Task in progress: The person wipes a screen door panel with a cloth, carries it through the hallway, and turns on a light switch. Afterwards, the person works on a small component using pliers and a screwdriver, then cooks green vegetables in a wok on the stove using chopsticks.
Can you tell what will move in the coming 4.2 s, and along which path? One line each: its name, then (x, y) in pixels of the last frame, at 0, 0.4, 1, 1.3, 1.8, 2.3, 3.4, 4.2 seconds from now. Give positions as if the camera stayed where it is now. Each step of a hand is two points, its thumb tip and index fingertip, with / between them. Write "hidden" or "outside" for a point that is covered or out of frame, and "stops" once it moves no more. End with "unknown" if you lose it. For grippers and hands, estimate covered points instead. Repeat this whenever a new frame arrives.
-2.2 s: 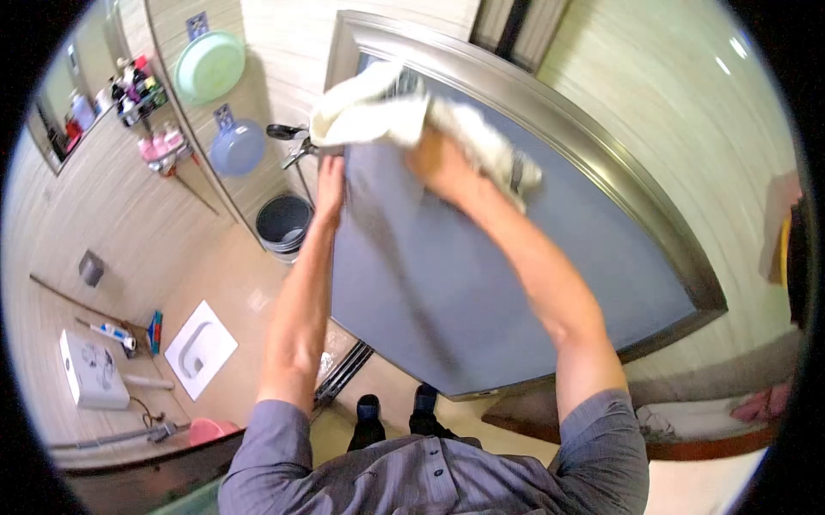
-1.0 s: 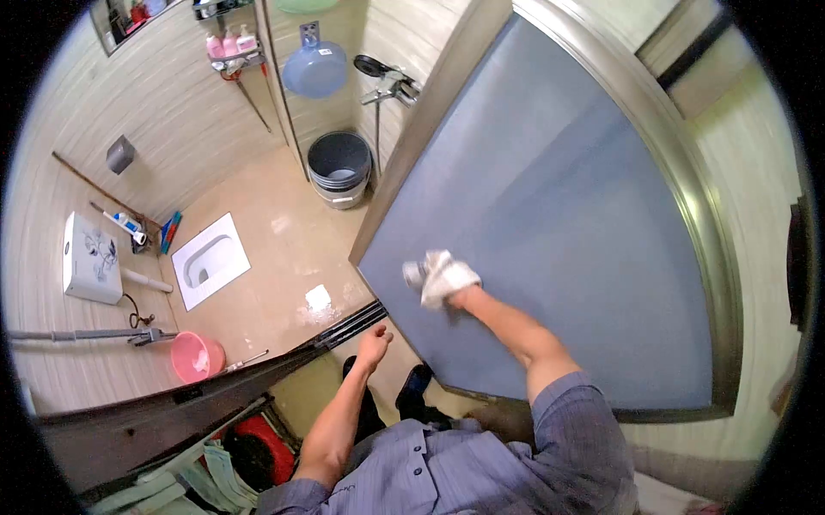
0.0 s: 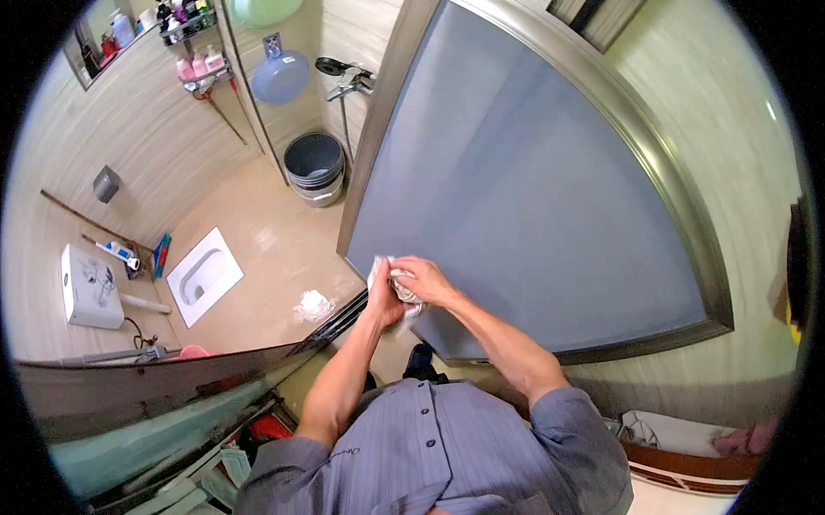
white striped cloth: (400, 288) (418, 114) (392, 216) (363, 61) (346, 173) (354, 100) (360, 91) (347, 164)
metal-framed mesh screen door panel: (522, 206) (522, 206) (508, 176) (508, 172) (496, 170) (500, 165) (496, 173) (502, 212)
left hand: (386, 258)/(409, 262) (404, 86)/(419, 85) (394, 189)/(396, 192) (403, 53)/(402, 50) (361, 141)/(359, 145) (385, 73)/(382, 66) (389, 62)/(385, 63) (366, 139)/(358, 133)
right hand: (401, 276)/(394, 263) (543, 69)/(548, 37) (555, 55)/(557, 12) (556, 58)/(559, 12) (553, 61)/(554, 10) (552, 60)/(553, 8) (556, 58)/(553, 10) (572, 103)/(586, 76)

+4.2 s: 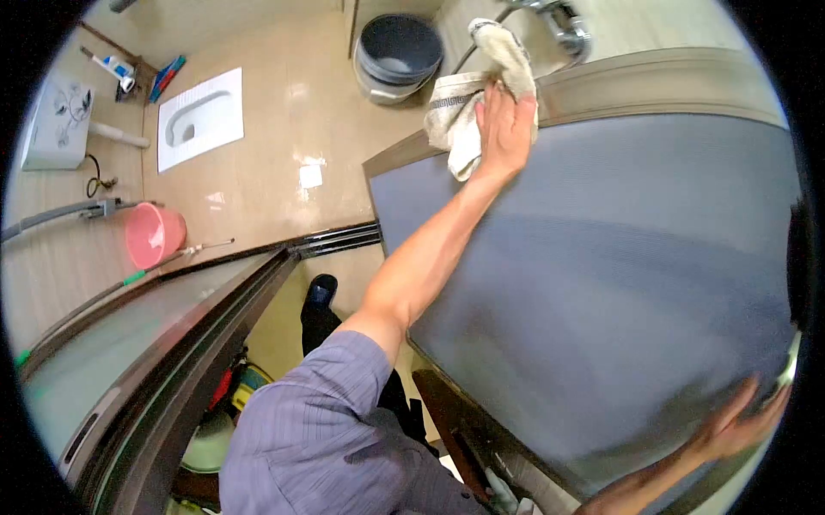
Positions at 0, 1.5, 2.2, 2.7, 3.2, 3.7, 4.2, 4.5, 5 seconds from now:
white striped cloth: (470, 109) (474, 204) (559, 228) (468, 262) (573, 331) (520, 329) (490, 187) (429, 190) (467, 246)
left hand: (529, 102)/(515, 79) (492, 216)/(487, 208) (564, 283)/(573, 264) (480, 272)/(481, 265) (552, 340)/(567, 341) (532, 330)/(547, 322) (510, 216)/(515, 205) (450, 193)/(449, 193) (490, 253)/(491, 249)
right hand: (755, 378)/(778, 373) (513, 396)/(526, 395) (572, 364)/(594, 370) (572, 352)/(589, 366) (573, 374)/(586, 376) (566, 364)/(583, 369) (576, 364)/(585, 364) (581, 362)/(596, 372) (571, 366)/(590, 372)

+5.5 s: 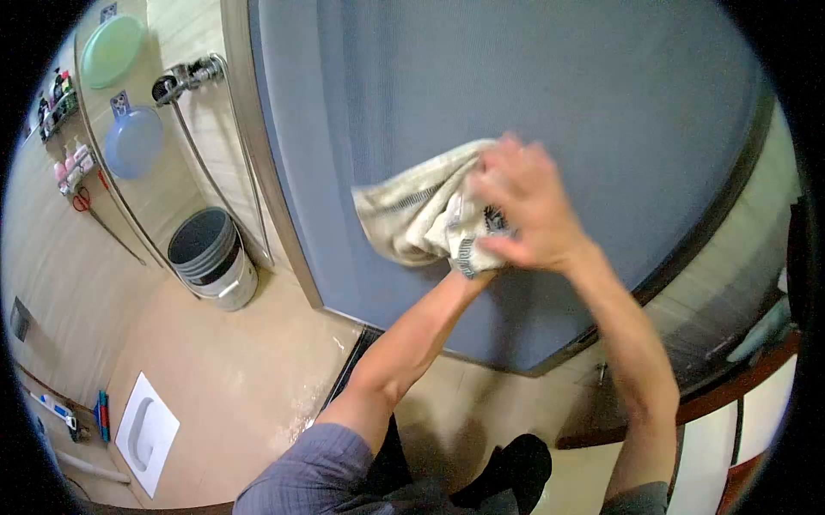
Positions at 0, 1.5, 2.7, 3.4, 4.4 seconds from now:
white striped cloth: (432, 210) (604, 157) (538, 360) (537, 337) (389, 333)
left hand: (534, 212)/(520, 159) (510, 121)/(471, 56) (520, 128)/(490, 64) (466, 101)/(449, 55) (473, 93)/(467, 54)
right hand: (494, 225)/(489, 169) (647, 67)/(682, 40) (533, 357)/(547, 345) (551, 313)/(546, 306) (389, 341)/(395, 329)

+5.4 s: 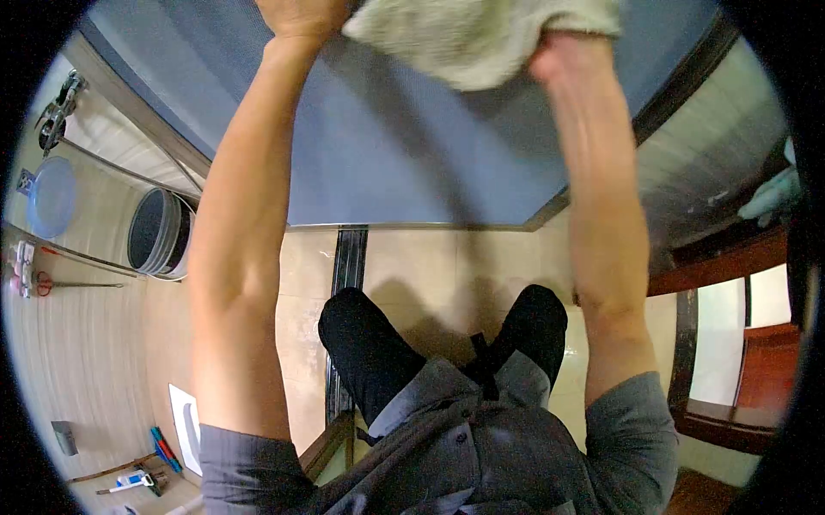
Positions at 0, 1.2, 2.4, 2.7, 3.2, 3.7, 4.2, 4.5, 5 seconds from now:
white striped cloth: (470, 36) hidden hidden hidden hidden (746, 424) hidden hidden hidden
metal-framed mesh screen door panel: (412, 116) (412, 116) (412, 116) (412, 116) outside outside outside (424, 12) outside
left hand: outside (349, 26)/outside (208, 387)/(201, 365) (46, 187)/(46, 149) unknown

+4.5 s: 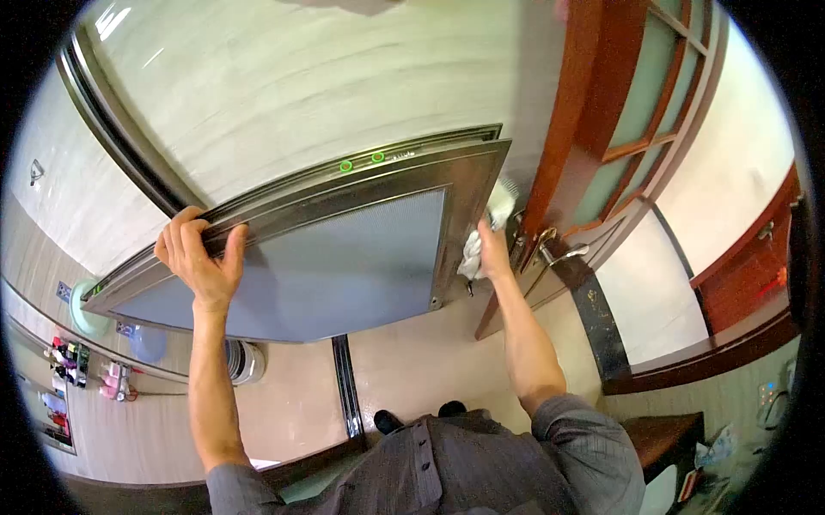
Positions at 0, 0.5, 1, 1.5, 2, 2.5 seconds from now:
white striped cloth: (490, 225) (480, 199) (463, 239) (480, 254) (503, 354) (566, 269)
metal-framed mesh screen door panel: (329, 264) (312, 270) (299, 282) (305, 272) (306, 254) (301, 250)
left hand: (240, 223)/(209, 227) (203, 221)/(180, 218) (174, 254)/(142, 245) (190, 236)/(164, 217) (174, 199)/(153, 184) (181, 191)/(163, 178)
right hand: (483, 213)/(478, 201) (476, 191)/(456, 172) (414, 251)/(427, 221) (436, 260)/(446, 254) (499, 345)/(499, 341) (624, 186)/(612, 188)

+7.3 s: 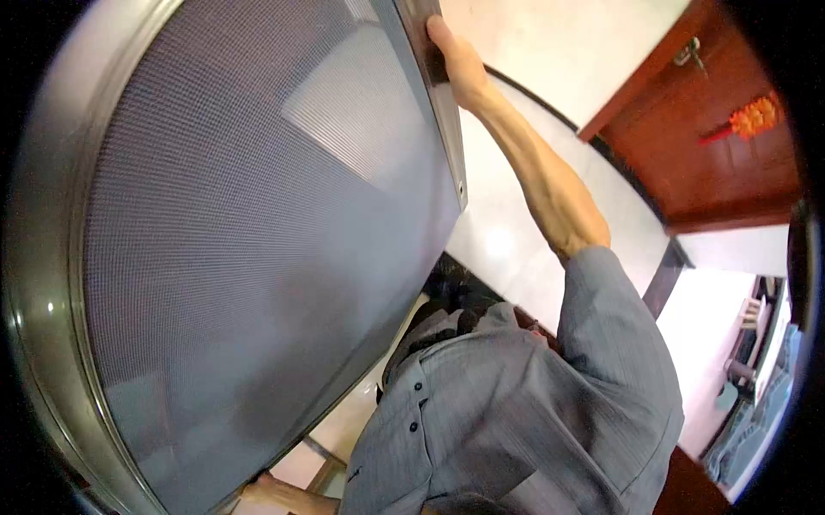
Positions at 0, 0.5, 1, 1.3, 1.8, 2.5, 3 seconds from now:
metal-framed mesh screen door panel: (264, 232) (390, 117) (612, 65) (664, 87) (677, 104) (630, 45) (664, 52)
right hand: (437, 18)/(412, 38) outside/(530, 2) (707, 68)/(684, 59) (746, 143)/(733, 132) (762, 209)/(753, 197) (692, 158)/(686, 160) (641, 68)/(647, 71)

